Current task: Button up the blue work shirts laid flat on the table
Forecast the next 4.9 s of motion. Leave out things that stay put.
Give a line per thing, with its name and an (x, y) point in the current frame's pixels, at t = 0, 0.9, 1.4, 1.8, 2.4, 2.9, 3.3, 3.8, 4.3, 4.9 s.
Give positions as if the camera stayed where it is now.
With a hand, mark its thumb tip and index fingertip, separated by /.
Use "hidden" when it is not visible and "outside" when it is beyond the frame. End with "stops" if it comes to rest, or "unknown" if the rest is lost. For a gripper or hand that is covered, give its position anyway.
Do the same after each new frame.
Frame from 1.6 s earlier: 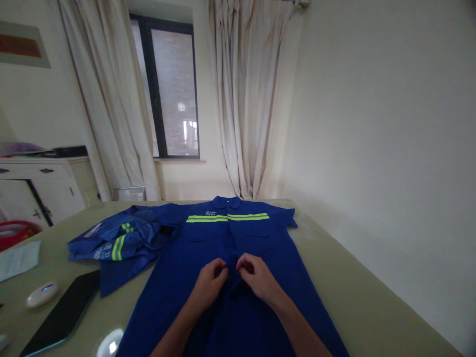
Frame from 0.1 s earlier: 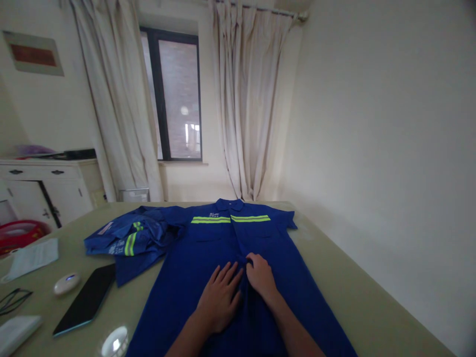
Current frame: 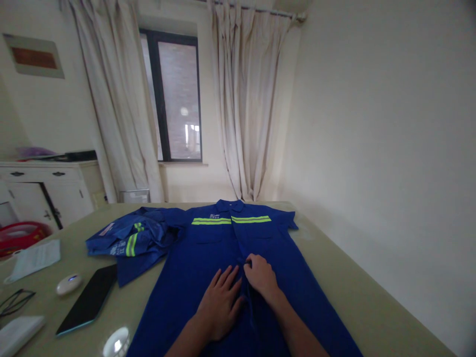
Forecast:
blue work shirt with reflective stripes: (239, 265) (234, 271) (238, 276) (238, 293) (238, 292) (235, 292) (238, 295) (240, 294) (244, 311) (237, 302)
left hand: (242, 298)/(247, 276) (230, 265)/(232, 269) (234, 284)/(239, 263) (235, 307)/(243, 288) (230, 261)/(230, 265) (229, 258)/(231, 261) (230, 260)/(233, 263) (237, 271)/(239, 259) (240, 285)/(241, 275) (231, 259)/(235, 262)
right hand: (249, 263)/(246, 263) (237, 268)/(235, 272) (248, 264)/(238, 256) (238, 266)/(237, 264) (237, 264)/(234, 266) (236, 259)/(234, 262) (235, 262)/(236, 266) (246, 264)/(236, 253) (241, 260)/(238, 261) (240, 262)/(236, 261)

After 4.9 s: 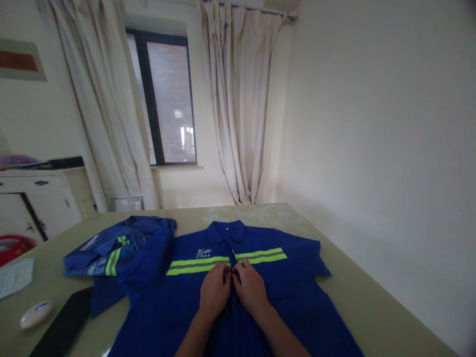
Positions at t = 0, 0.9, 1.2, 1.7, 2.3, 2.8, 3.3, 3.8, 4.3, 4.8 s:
blue work shirt with reflective stripes: (234, 322) (234, 326) (234, 327) (234, 328) (234, 329) (234, 329) (234, 330) (235, 331) (240, 345) (235, 342)
left hand: (227, 272)/(231, 274) (227, 266)/(231, 270) (225, 266)/(231, 269) (226, 267)/(231, 270) (227, 268)/(232, 270) (227, 267)/(232, 268) (226, 266)/(231, 266) (225, 267)/(233, 265) (235, 293)/(238, 277) (227, 264)/(228, 264)
right hand: (236, 274)/(232, 273) (234, 269)/(233, 273) (233, 271)/(231, 274) (235, 269)/(232, 273) (235, 267)/(233, 272) (235, 268)/(231, 273) (235, 267)/(232, 272) (239, 266)/(238, 267) (245, 272)/(241, 272) (241, 269)/(233, 262)

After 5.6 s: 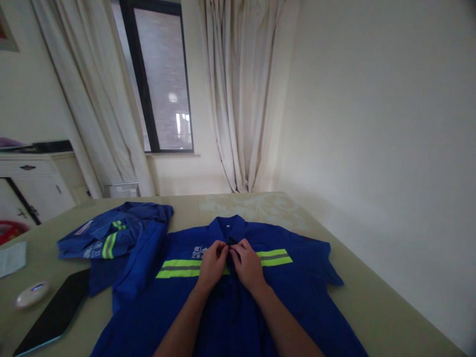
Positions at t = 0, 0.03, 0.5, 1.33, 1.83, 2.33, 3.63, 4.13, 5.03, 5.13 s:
blue work shirt with reflective stripes: (231, 317) (231, 317) (232, 319) (232, 317) (238, 316) (237, 312) (146, 243) stops
left hand: (228, 246)/(229, 249) (228, 246)/(229, 249) (229, 244)/(230, 248) (226, 244)/(228, 246) (246, 280)/(246, 257) (240, 334)/(257, 327) (240, 282)/(244, 260) (228, 280)/(228, 254) (232, 284)/(223, 256) (231, 282)/(223, 260)
right hand: (233, 248)/(229, 250) (232, 248)/(229, 250) (233, 248)/(230, 250) (231, 249)/(228, 253) (269, 232)/(267, 228) unknown

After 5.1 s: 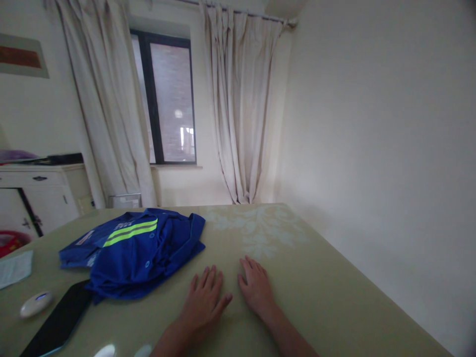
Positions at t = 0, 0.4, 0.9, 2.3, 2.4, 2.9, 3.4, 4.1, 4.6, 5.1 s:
blue work shirt with reflective stripes: (148, 253) (148, 253) (148, 253) (212, 278) (220, 283) (257, 281) (236, 284) (235, 291) (217, 294) (247, 298)
left hand: (231, 295)/(223, 273) (229, 299)/(227, 270) (231, 299)/(234, 271) (215, 301)/(229, 290) (207, 271)/(212, 267) (179, 271)/(177, 264) (205, 273)/(210, 254) (181, 276)/(176, 268) (162, 254)/(162, 243) (226, 287)/(230, 265)
right hand: (242, 275)/(240, 260) (242, 276)/(239, 262) (242, 276)/(239, 263) (257, 247)/(249, 247) (249, 256)/(250, 245) (299, 242)/(296, 239) (246, 258)/(251, 266) (284, 246)/(279, 252) (273, 247)/(272, 250) (322, 286)/(312, 283)

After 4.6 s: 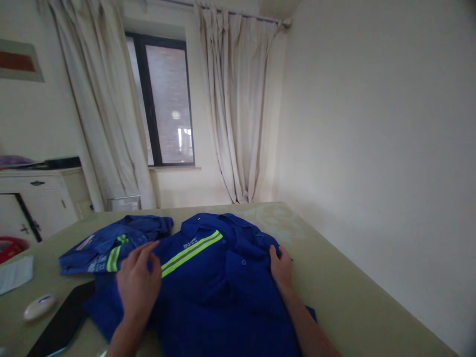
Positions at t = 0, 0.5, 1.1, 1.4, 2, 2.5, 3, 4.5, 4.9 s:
blue work shirt with reflective stripes: (217, 293) (246, 295) (241, 294) (234, 287) (228, 288) (237, 299) (241, 298) (225, 298) (208, 289)
left hand: (161, 255)/(162, 244) (226, 285)/(230, 264) (238, 307)/(237, 278) (216, 268)/(217, 254) (208, 267)/(211, 255) (232, 312)/(241, 293) unknown
right hand: (271, 245)/(271, 248) (318, 281)/(309, 279) (306, 278)/(299, 269) (321, 239)/(307, 238) (320, 307)/(312, 316) (315, 291)/(308, 286) (298, 248)/(295, 249) (266, 278)/(268, 272) (214, 262)/(208, 258)

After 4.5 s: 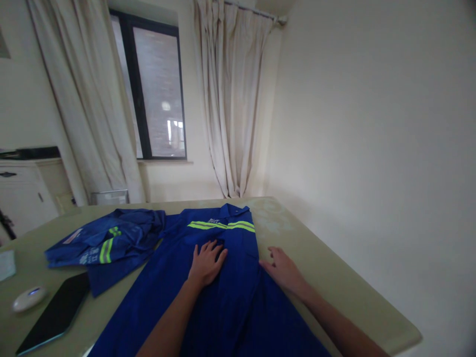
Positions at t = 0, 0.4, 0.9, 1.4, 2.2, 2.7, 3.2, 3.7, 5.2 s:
blue work shirt with reflective stripes: (219, 283) (203, 276) (193, 275) (189, 266) (225, 270) (226, 261) (227, 251) (222, 243) (224, 247)
left hand: (226, 252)/(225, 247) (203, 238)/(207, 241) (174, 248)/(177, 243) (180, 246)/(180, 245) (221, 252)/(220, 243) (226, 246)/(222, 236) (227, 263)/(228, 253) (214, 255)/(219, 247) (221, 266)/(226, 274)
right hand: (257, 264)/(259, 258) (209, 251)/(204, 248) (218, 244)/(224, 232) (196, 220)/(199, 212) (276, 222)/(276, 222) (231, 260)/(233, 243) (234, 238)/(234, 229) (223, 292)/(222, 270) (240, 272)/(229, 255)

